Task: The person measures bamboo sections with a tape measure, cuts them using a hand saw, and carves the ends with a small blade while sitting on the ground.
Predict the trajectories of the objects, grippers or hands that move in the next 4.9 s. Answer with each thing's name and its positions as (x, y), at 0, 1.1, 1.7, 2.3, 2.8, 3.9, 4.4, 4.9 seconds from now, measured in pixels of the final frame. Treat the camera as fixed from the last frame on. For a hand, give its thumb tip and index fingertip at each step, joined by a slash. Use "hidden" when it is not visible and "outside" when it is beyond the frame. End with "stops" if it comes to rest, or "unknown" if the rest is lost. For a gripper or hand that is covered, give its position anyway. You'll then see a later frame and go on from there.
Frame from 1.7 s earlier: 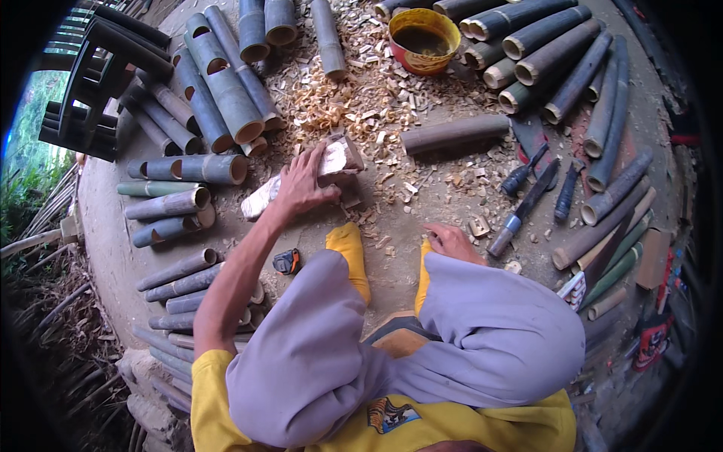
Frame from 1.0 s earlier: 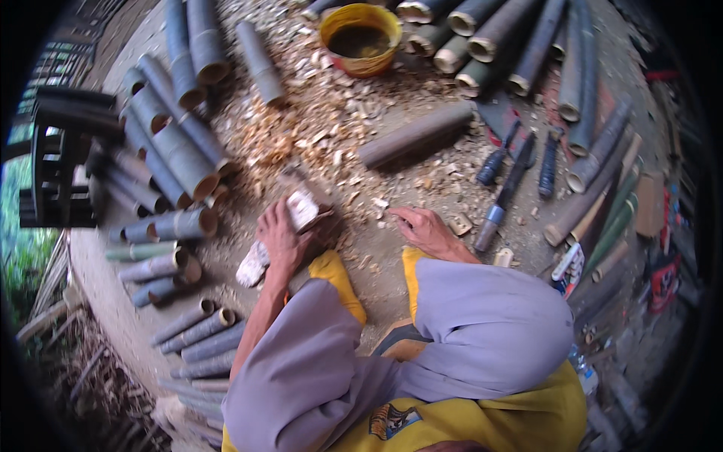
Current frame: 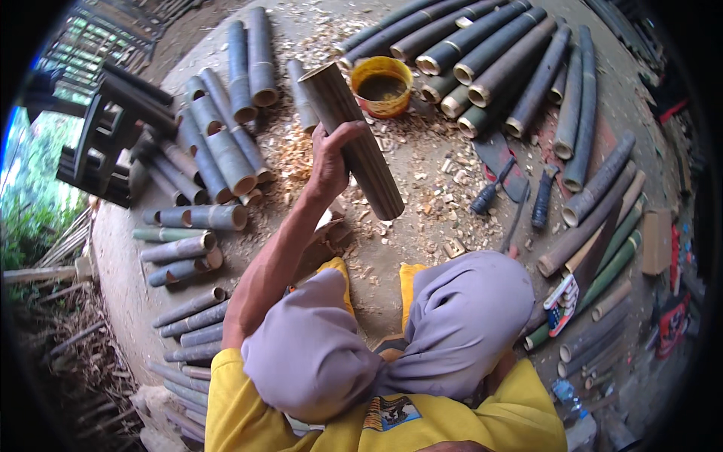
brown striped bamboo tube: (352, 140) (257, 212) (263, 218) (254, 227) stops
machete with blue-grey handle: (515, 220) (421, 89) (328, 207) (314, 184) (327, 178) (327, 181) (318, 174) (324, 197)
left hand: (363, 125)/(360, 118) (212, 191)/(216, 190) (223, 203)/(223, 201) (218, 211)/(221, 207) (223, 211)/(219, 205) (226, 231)/(220, 210) (216, 220)/(217, 211) (224, 227)/(218, 210)
right hand: (495, 246)/(515, 233) (442, 172)/(454, 118) (340, 249)/(353, 232) (324, 244)/(336, 223) (322, 245)/(334, 228) (328, 248)/(340, 235) (318, 238)/(331, 222) (337, 243)/(347, 231)

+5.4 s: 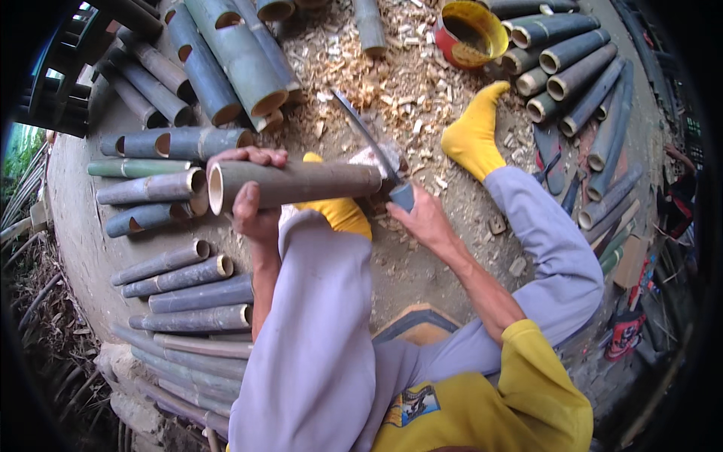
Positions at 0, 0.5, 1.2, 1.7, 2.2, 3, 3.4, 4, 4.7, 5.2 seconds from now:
brown striped bamboo tube: (296, 183) (286, 174) (294, 184) (295, 162) (289, 178) (301, 178) (300, 189) (292, 180) (312, 185) (295, 168)
machete with blue-grey handle: (375, 147) (375, 138) (371, 144) (360, 142) (370, 143) (376, 140) (370, 142) (373, 131) (378, 140) (371, 141)
left hand: (249, 187)/(238, 142) (212, 158)/(214, 141) (242, 183)/(232, 150) (244, 137)/(232, 118) (229, 163)/(220, 145) (257, 183)/(236, 144) (265, 210)/(248, 163) (222, 175)/(211, 148) (267, 204)/(250, 159) (224, 163)/(205, 130)

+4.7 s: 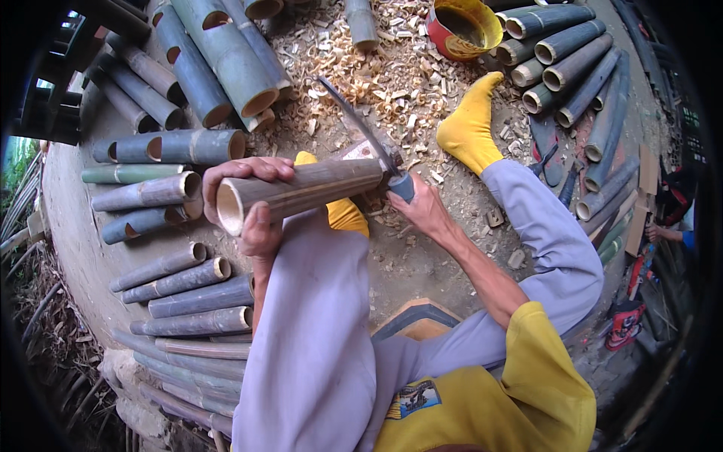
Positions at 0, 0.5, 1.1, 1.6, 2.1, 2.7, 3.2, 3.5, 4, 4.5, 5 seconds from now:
brown striped bamboo tube: (302, 189) (285, 171) (287, 188) (292, 193) (206, 210) (282, 179) (290, 174) (280, 180) (278, 189) (287, 186) (285, 185)
machete with blue-grey handle: (371, 137) (364, 138) (389, 109) (366, 141) (364, 140) (410, 111) (388, 137) (381, 107) (406, 115) (354, 150) (348, 136)
left hand: (257, 211)/(238, 164) (211, 170)/(192, 135) (237, 192)/(204, 173) (230, 217)/(207, 187) (188, 205)/(158, 178) (224, 180)/(206, 147) (238, 176)/(217, 143) (225, 197)/(210, 149) (231, 215)/(217, 162) (247, 209)/(238, 147) (237, 185)/(217, 154)

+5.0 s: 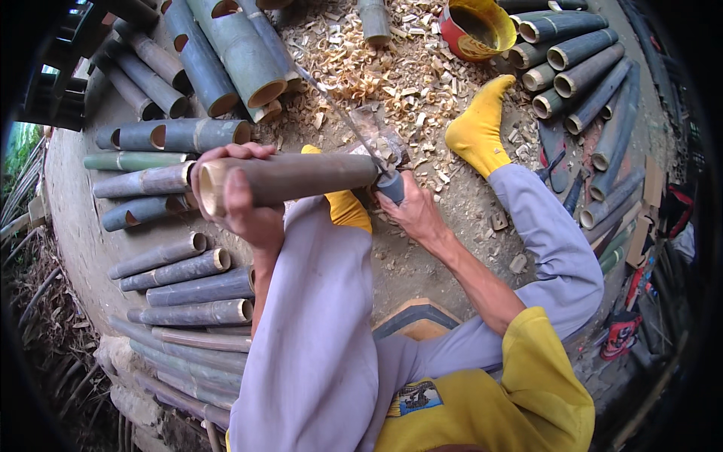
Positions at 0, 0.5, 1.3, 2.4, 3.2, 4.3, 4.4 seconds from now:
brown striped bamboo tube: (289, 179) (297, 181) (290, 177) (282, 180) (290, 177) (307, 179) (300, 179)
machete with blue-grey handle: (355, 130) (361, 136) (376, 161) (400, 105) (374, 121) (370, 130) (369, 128)
left hand: (239, 177)/(220, 145) (268, 195)/(246, 140) (225, 172)/(213, 148) (225, 188)/(206, 155) (195, 180)/(179, 153) (269, 183)/(220, 157) (261, 187)/(213, 160)

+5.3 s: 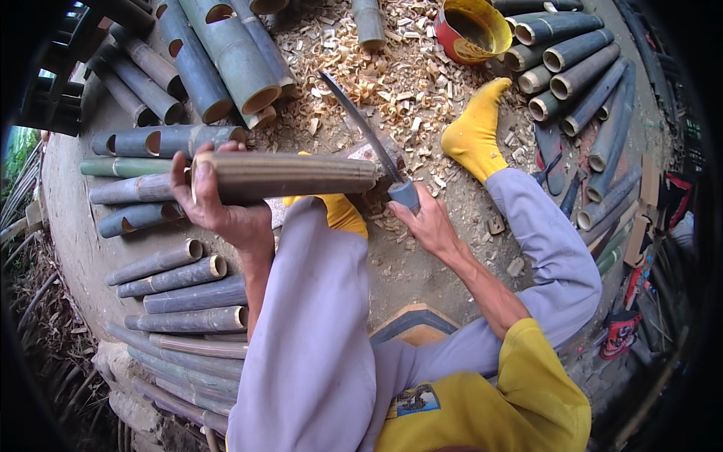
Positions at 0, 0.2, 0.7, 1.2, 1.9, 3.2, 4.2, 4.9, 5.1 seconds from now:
brown striped bamboo tube: (287, 176) (287, 190) (278, 185) (286, 197) (284, 211) (228, 199) (215, 226) stops
machete with blue-grey handle: (373, 139) (419, 121) (434, 120) (425, 119) (366, 126) (380, 6) (383, 139) (434, 121) (379, 138)
grey-green bamboo tube: (368, 23) (368, 23) (368, 23) (368, 23) (368, 23) (364, 5) (293, 176) (293, 171) (301, 168)
left hand: (208, 164)/(183, 151) (213, 182)/(183, 173) (209, 184)/(179, 178) (229, 228)/(194, 193) (239, 255)/(217, 213) (191, 240)/(165, 245) (262, 150)/(236, 135) (274, 144)/(248, 125) (271, 148)/(247, 120)
right hand: (391, 205)/(403, 188) (393, 221)/(417, 186) (391, 226)/(419, 190) (379, 208)/(400, 183) (381, 201)/(394, 188) (372, 40)/(391, 29) (407, 211)/(417, 188) (395, 207)/(414, 185) (391, 201)/(405, 188)

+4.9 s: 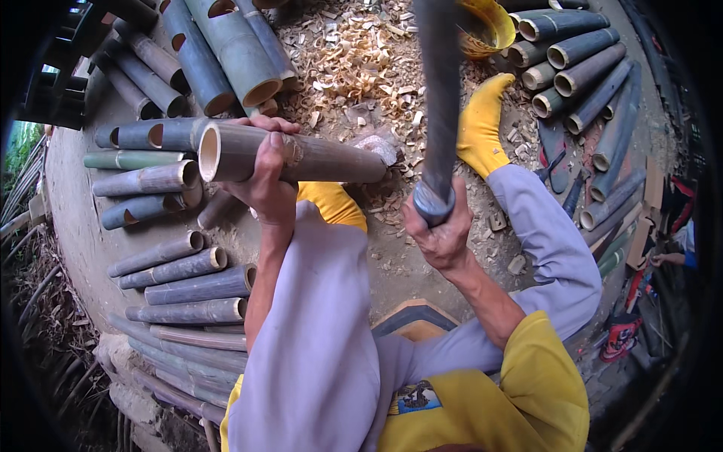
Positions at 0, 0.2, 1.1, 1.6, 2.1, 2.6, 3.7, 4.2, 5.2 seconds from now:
machete with blue-grey handle: (441, 113) (385, 130) (371, 132) (378, 124) (381, 108) (390, 101) (372, 129) (373, 118) (388, 102)
grey-green bamboo tube: (295, 157) (303, 154) (296, 148) (290, 163) (287, 171) (284, 166) (289, 156) (290, 159) (284, 168)
left hand: (277, 130)/(253, 112) (275, 134)/(251, 106) (256, 129)/(228, 103) (242, 160)/(221, 125) (255, 185)/(230, 139) (215, 173)/(202, 142) (225, 166)/(226, 122) (231, 163)/(217, 134) (256, 205)/(239, 142)
right hand: (399, 199)/(419, 177) (396, 193)/(410, 180) (389, 197)/(405, 181) (392, 188)/(408, 172) (394, 193)/(411, 172) (396, 190)/(415, 170) (392, 191)/(407, 175) (390, 183)/(407, 167) (395, 196)/(411, 178)

